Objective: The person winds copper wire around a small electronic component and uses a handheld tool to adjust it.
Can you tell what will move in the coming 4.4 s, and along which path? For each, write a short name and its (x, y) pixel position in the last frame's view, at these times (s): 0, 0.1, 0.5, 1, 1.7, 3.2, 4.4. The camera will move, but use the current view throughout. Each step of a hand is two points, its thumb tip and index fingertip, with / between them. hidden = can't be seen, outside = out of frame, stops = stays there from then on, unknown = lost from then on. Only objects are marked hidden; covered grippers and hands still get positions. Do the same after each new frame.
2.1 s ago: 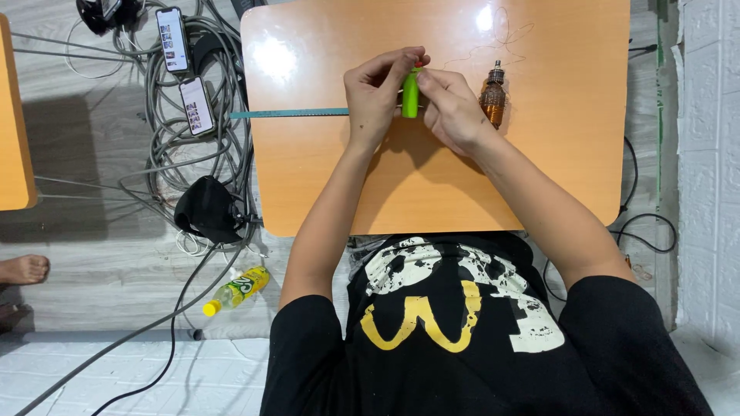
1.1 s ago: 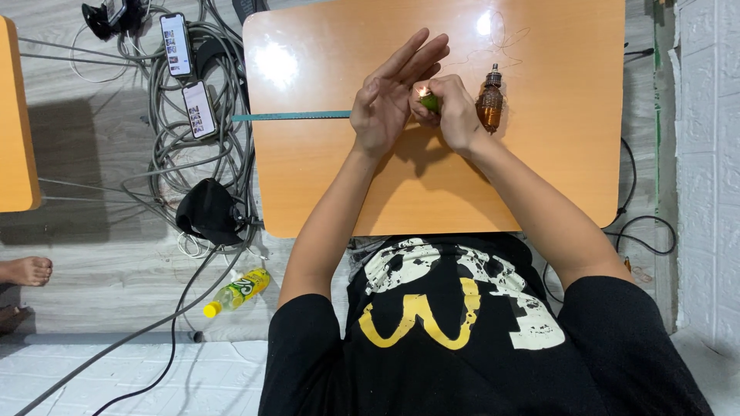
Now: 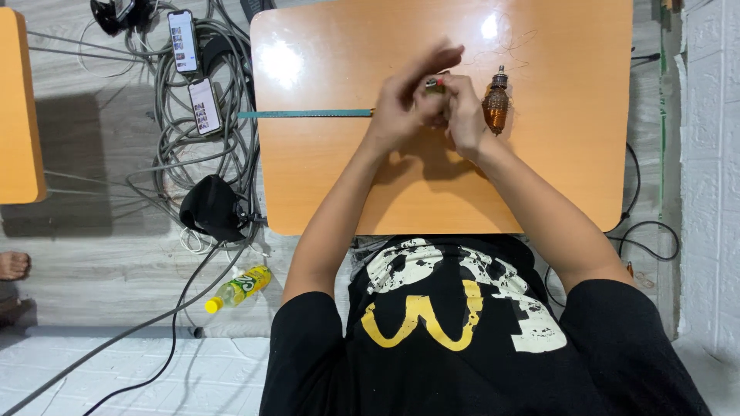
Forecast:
teal hacksaw blade with copper winding: (323, 113) (323, 113) (323, 113) (323, 113) (334, 111) (342, 94) (335, 98)
thin copper wire: (499, 51) (499, 51) (499, 51) hidden hidden hidden (407, 74)
left hand: (426, 88)/(447, 46) (443, 91)/(453, 71) (198, 146)/(216, 143) (232, 167)/(234, 169) (401, 108)/(397, 99) (411, 71)/(406, 51) (400, 60)/(392, 46)
right hand: (445, 77)/(433, 105) (446, 65)/(410, 95) (366, 157)/(362, 148) (431, 91)/(423, 88) (401, 88)/(415, 84) (418, 88)/(419, 85) (417, 81)/(421, 81)

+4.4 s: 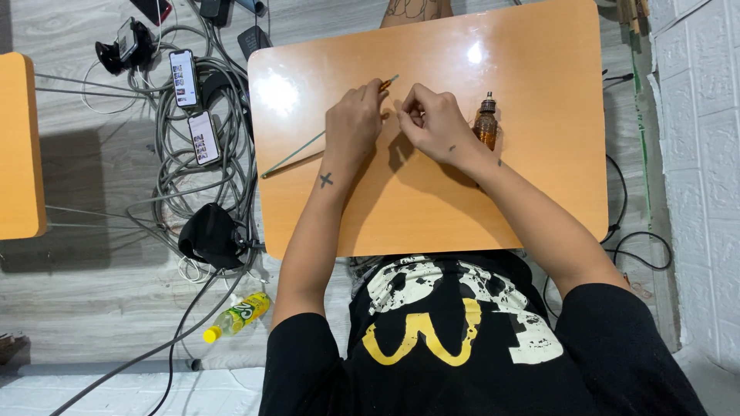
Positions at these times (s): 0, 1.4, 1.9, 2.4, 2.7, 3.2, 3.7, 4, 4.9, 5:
teal hacksaw blade with copper winding: (327, 129) (300, 140) (302, 139) (318, 156) (298, 116) (309, 145) (321, 151) (315, 150) (313, 150) (311, 138)
thin copper wire: (393, 106) (375, 115) (382, 125) (400, 127) (381, 98) (389, 113) hidden hidden hidden (395, 108)
left hand: (385, 95)/(378, 83) (351, 107)/(354, 122) (367, 109)/(365, 118) (393, 150)/(391, 160) (362, 84)/(360, 100) (376, 128)/(374, 130) (399, 153)/(385, 170) (382, 126)/(384, 125) (380, 111)/(376, 120) (374, 101)/(367, 122)
right hand: (402, 113)/(405, 113) (391, 122)/(389, 121) (392, 130)/(394, 127) (401, 111)/(401, 109) (399, 116)/(399, 112) (401, 119)/(399, 119) (401, 104)/(395, 102) (397, 121)/(395, 120) (405, 127)/(407, 127) (407, 124)/(405, 122)

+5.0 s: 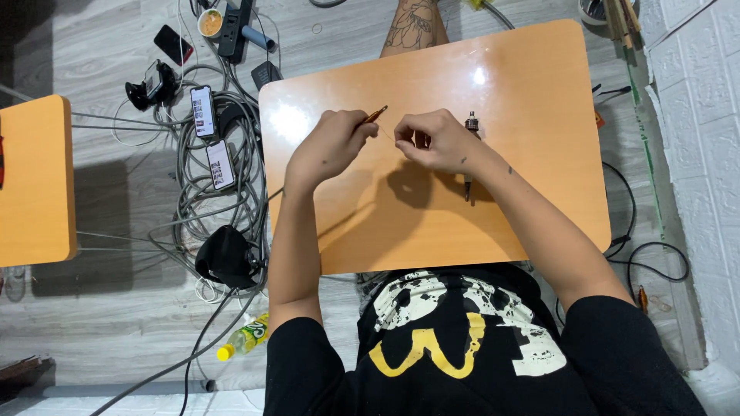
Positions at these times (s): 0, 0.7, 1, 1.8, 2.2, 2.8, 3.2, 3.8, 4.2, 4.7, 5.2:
teal hacksaw blade with copper winding: (316, 161) (316, 171) (319, 162) (358, 146) (366, 151) (367, 152) (364, 153) (373, 155) stops
thin copper wire: (388, 131) hidden hidden (403, 113) (409, 98) (414, 99) (411, 100) (421, 97) (424, 100) (420, 97) (426, 91)
left hand: (369, 125)/(364, 144) (377, 139)/(376, 151) (377, 109)/(375, 127) (382, 78)/(379, 102) (394, 89)/(392, 112) (396, 91)/(393, 112) (390, 90)/(385, 112) (403, 95)/(393, 117) (407, 100)/(397, 121) (403, 95)/(394, 118) (402, 95)/(391, 119)
right hand: (401, 144)/(399, 142) (395, 147)/(394, 148) (398, 127)/(391, 120) (418, 111)/(413, 104) (434, 90)/(425, 88) (437, 95)/(437, 82) (429, 93)/(429, 94) (450, 100)/(438, 73) (438, 88)/(444, 89) (437, 97)/(435, 71) (444, 87)/(451, 115)

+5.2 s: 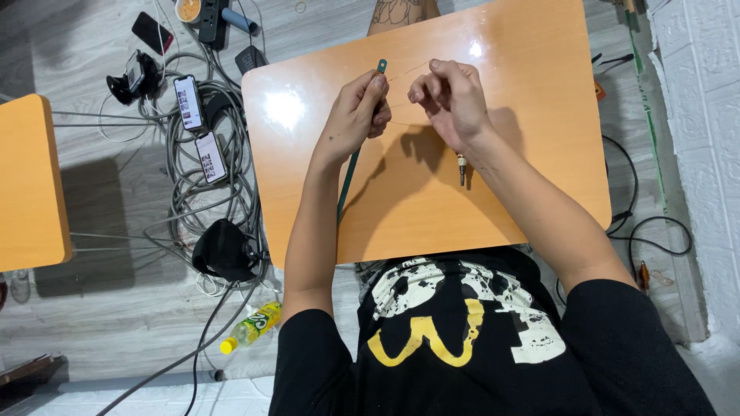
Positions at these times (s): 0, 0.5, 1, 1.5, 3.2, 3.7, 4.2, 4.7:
teal hacksaw blade with copper winding: (358, 143) (328, 137) (293, 132) (244, 131) hidden hidden hidden (241, 109)
copper-wound motor armature: (461, 157) (461, 157) (461, 157) (461, 157) (498, 47) (551, 51) (465, 86) (464, 104)
thin copper wire: (409, 70) (379, 77) (363, 71) (352, 62) (315, 97) (353, 80) (403, 58) (471, 27)
left hand: (384, 76)/(374, 103) (340, 60)/(342, 90) (294, 51)/(296, 81) (231, 41)/(239, 73) unknown
right hand: (430, 65)/(438, 95) (411, 80)/(450, 106) (418, 71)/(460, 98) (427, 60)/(467, 90) (461, 71)/(521, 91) (548, 63)/(552, 32) (466, 99)/(452, 69) (367, 117)/(361, 89)

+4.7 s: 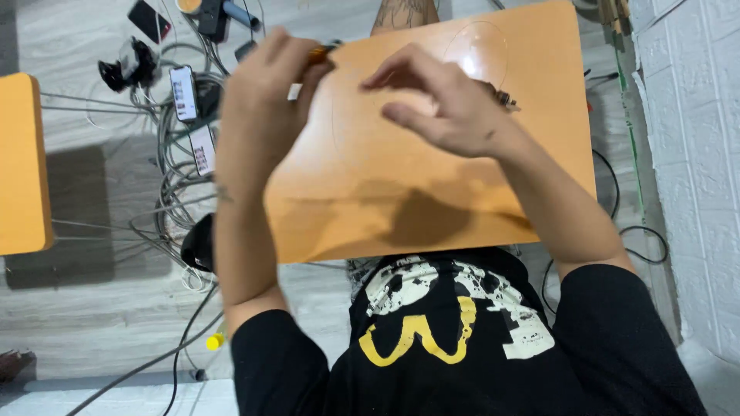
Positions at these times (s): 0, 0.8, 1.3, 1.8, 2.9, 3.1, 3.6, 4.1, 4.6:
teal hacksaw blade with copper winding: (260, 92) (308, 75) (306, 127) (273, 86) (313, 115) (300, 117) (323, 115) (320, 120) (346, 126)
thin copper wire: (486, 29) hidden hidden hidden hidden (396, 98) (403, 97) (410, 95) hidden
left hand: (330, 61)/(320, 57) (384, 29)/outside (393, 93)/(376, 85) (356, 48)/(355, 42) (400, 111)/(386, 129) (378, 84)/(369, 106) (399, 115)/(395, 122) (390, 74)/(381, 90) (422, 124)/(423, 137)
right hand: (383, 108)/(378, 81) (375, 17)/(372, 22) (400, 33)/(409, 37) (400, 82)/(397, 83) (408, 88)/(416, 90) (419, 108)/(416, 111) (434, 92)/(425, 106) (433, 109)/(435, 113) (440, 112)/(445, 113)

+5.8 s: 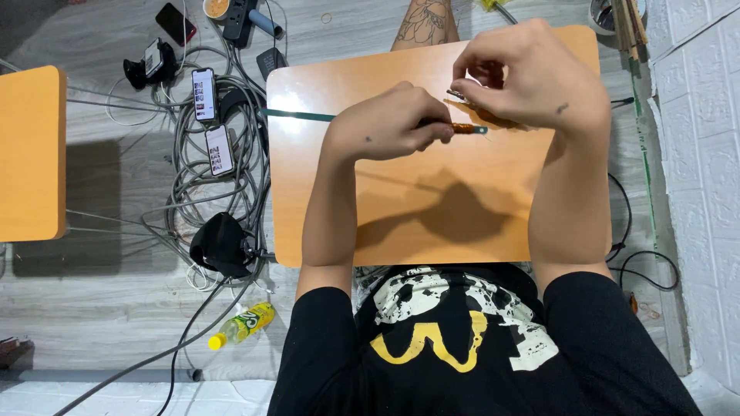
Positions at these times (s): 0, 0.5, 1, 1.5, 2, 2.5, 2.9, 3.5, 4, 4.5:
teal hacksaw blade with copper winding: (370, 121) (381, 123) (366, 109) (369, 113) (369, 119) (368, 123) (362, 82) (366, 98) (375, 104) (372, 80)
thin copper wire: (453, 107) (450, 109) hidden hidden hidden hidden (441, 89) hidden hidden hidden
left hand: (447, 130)/(435, 145) (447, 130)/(444, 144) (428, 74)/(426, 95) (437, 84)/(432, 104) (437, 111)/(437, 128) (440, 127)/(427, 142) (426, 69)/(422, 77) (429, 87)/(423, 106) (431, 105)/(429, 125) (417, 44)/(410, 70)
right hand: (462, 85)/(462, 87) (458, 96)/(462, 99) (469, 104)/(465, 110) (473, 115)/(468, 118) (462, 85)/(465, 89) (447, 78)/(452, 83) (462, 109)/(461, 112) (448, 96)/(458, 97) (447, 62)/(450, 66) (450, 79)/(447, 81)

